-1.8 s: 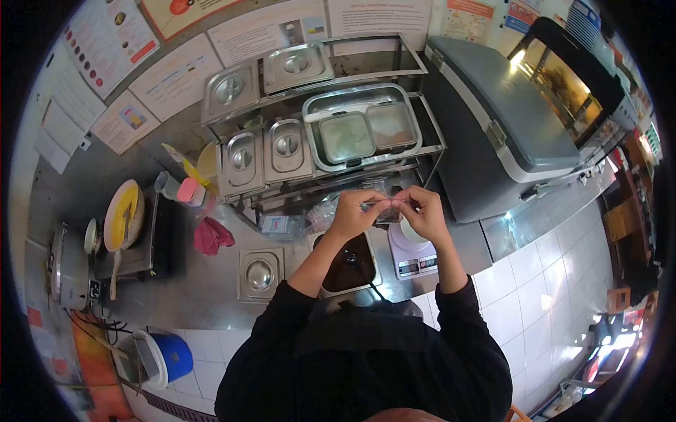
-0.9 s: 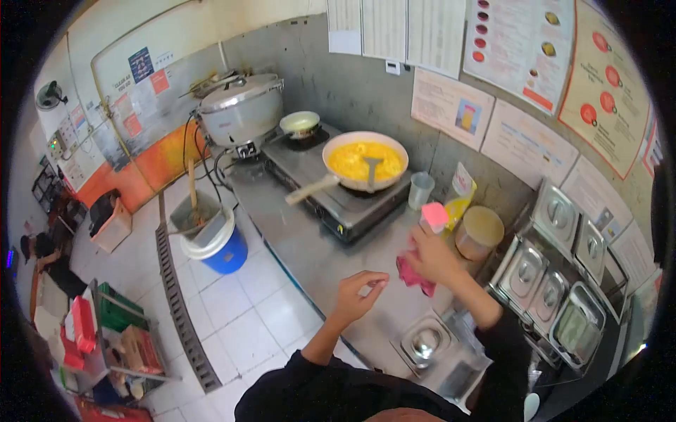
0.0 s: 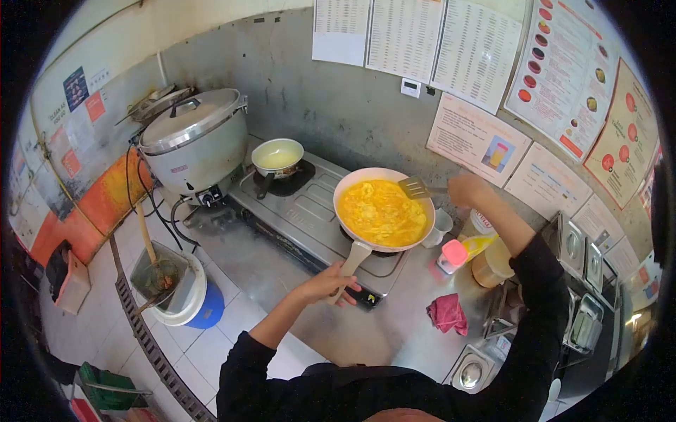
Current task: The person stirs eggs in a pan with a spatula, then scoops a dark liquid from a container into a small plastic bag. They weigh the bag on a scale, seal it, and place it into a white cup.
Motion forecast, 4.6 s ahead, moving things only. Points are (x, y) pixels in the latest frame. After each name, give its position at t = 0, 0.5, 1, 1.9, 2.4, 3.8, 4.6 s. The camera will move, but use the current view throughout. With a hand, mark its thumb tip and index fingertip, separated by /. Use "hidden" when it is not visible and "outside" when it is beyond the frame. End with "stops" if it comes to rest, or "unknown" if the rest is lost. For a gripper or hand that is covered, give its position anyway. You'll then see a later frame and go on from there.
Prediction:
slotted spatula: (425, 190) (399, 180) (369, 198) (423, 231) (420, 205) (371, 227) (408, 209)
right hand: (455, 196)/(458, 196) (415, 183)/(417, 184) (401, 193)/(398, 191) (453, 222)/(448, 222) (437, 214)/(438, 214) (395, 230)/(395, 228) (431, 217)/(428, 215)

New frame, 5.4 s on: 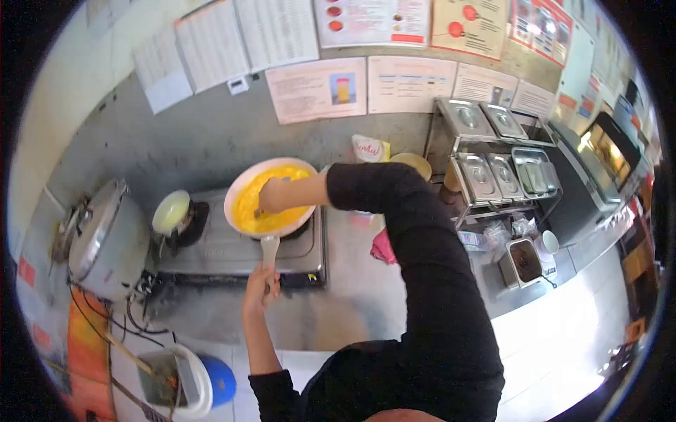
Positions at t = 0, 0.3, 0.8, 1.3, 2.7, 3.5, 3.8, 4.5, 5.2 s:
slotted spatula: (260, 212) (271, 210) (293, 207) (254, 215) (310, 204) stops
small clear plastic bag: hidden hidden hidden hidden hidden (486, 223) (549, 253) (546, 271) (535, 266)
right hand: (268, 214)/(268, 208) (267, 191)/(267, 190) (310, 198)/(310, 197) (273, 210)/(272, 208) (404, 297)/(399, 281) (544, 327)/(539, 323) (563, 283)/(563, 271) (548, 273)/(543, 277) (537, 278)/(538, 278)

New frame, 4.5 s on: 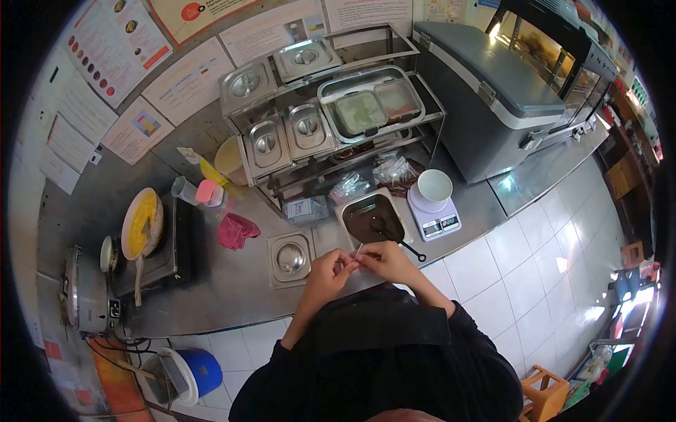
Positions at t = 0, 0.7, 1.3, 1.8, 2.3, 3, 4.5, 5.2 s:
black ladle: (399, 241) (399, 241) (399, 241) (399, 241) (397, 232) (399, 230) (405, 217) (423, 198)
small clear plastic bag: (355, 255) (338, 251) (335, 268) (329, 263) (317, 266) (320, 249) (376, 200) (377, 203)
left hand: (356, 266)/(349, 266) (329, 261)/(317, 255) (341, 280)/(335, 251) (340, 279)/(331, 244) (329, 277)/(319, 247) (332, 264)/(320, 231) (383, 217)/(377, 191) (377, 221)/(371, 189)
right hand: (359, 259)/(357, 263) (335, 267)/(340, 266) (344, 267)/(353, 269) (362, 277)/(369, 275) (418, 233)/(412, 234) (436, 231)/(429, 233) (443, 245)/(436, 237) (475, 205)/(462, 204)

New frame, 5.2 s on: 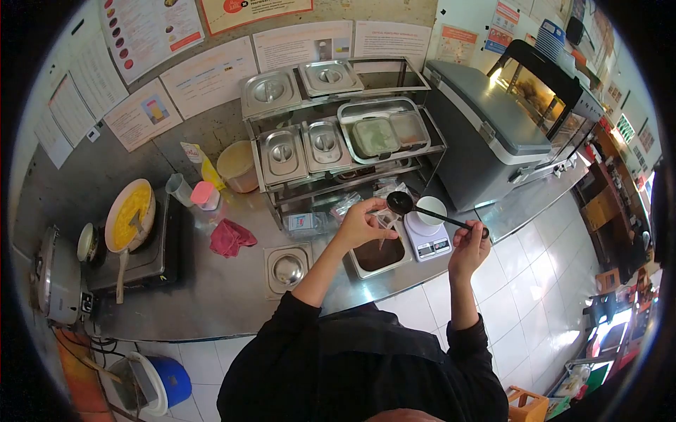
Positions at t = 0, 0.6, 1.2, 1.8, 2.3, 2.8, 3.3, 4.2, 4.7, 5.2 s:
black ladle: (436, 216) (407, 253) (405, 257) (405, 257) (405, 257) (405, 257) (405, 257) (405, 257) (399, 260) (412, 238)
small clear plastic bag: (386, 222) (363, 203) (428, 214) stops
small clear plastic bag: hidden hidden hidden (358, 200) (348, 253) (345, 259) (354, 246) (347, 245) (346, 243) (345, 223)
left hand: (394, 235)/(388, 206) (377, 215)/(370, 190) (380, 198)/(376, 192) (351, 204)/(348, 203) (343, 258)/(338, 259) (335, 257)/(331, 259) (341, 253)/(336, 247) (354, 262)/(339, 231) (351, 261)/(336, 232) (352, 241)/(341, 211)
right hand: (481, 224)/(469, 223) (430, 252)/(424, 253) (463, 271)/(465, 264) (465, 258)/(468, 252) (343, 254)/(343, 260) (342, 257)/(347, 258) (350, 262)/(355, 260) (411, 297)/(415, 282) (413, 259)/(407, 260) (444, 241)/(437, 241)

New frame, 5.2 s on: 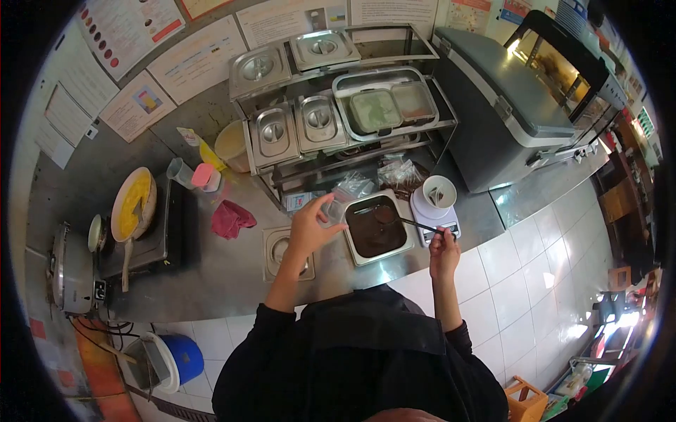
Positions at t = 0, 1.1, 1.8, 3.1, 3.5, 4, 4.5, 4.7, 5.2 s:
black ladle: (414, 224) (421, 222) (431, 206) (418, 240) stops
small clear plastic bag: (436, 195) (436, 195) (436, 195) (465, 184) (447, 218) (356, 249) (352, 266) (364, 257) (429, 169)
small clear plastic bag: (334, 210) (378, 201) (376, 204) (436, 180) (441, 195) stops
left hand: (344, 228)/(333, 195) (389, 215)/(376, 186) (387, 220)/(377, 189) (448, 189)/(445, 162) (416, 219)/(417, 182) (355, 242)/(352, 237) (357, 253)/(354, 250) (353, 246)/(351, 245) (311, 343)/(310, 344)
right hand: (449, 230)/(442, 229) (448, 245)/(446, 242) (477, 219)/(465, 215) (469, 186)/(483, 168) (454, 205)/(454, 194) (385, 241)/(385, 237) (371, 256)/(369, 249) (381, 248)/(379, 244) (441, 159)/(445, 157)

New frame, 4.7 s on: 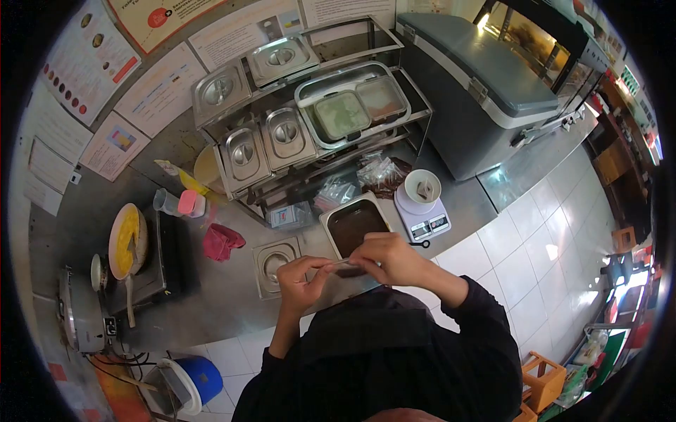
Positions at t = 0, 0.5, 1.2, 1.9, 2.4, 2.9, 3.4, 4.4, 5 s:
small clear plastic bag: (348, 269) (409, 161) hidden hidden hidden hidden hidden hidden hidden
small clear plastic bag: (425, 190) (425, 190) (426, 186) (377, 225) (401, 231) (383, 244) (407, 214) hidden hidden
small clear plastic bag: hidden hidden hidden hidden hidden hidden hidden (324, 197) (325, 247)
left hand: (329, 265)/(328, 263) (315, 352)/(315, 353) (307, 349)/(308, 351) (372, 235)/(368, 224) (410, 250)/(406, 215) (393, 244)/(385, 210) (346, 214)/(337, 200) (326, 188)/(323, 188) (338, 250)/(328, 248)
right hand: (358, 264)/(355, 260) (418, 153)/(422, 151) (433, 185)/(437, 183) (397, 245)/(405, 212) (425, 259)/(430, 243) (407, 256)/(415, 253) (424, 200)/(426, 200) (450, 196)/(449, 186) (332, 253)/(340, 250)

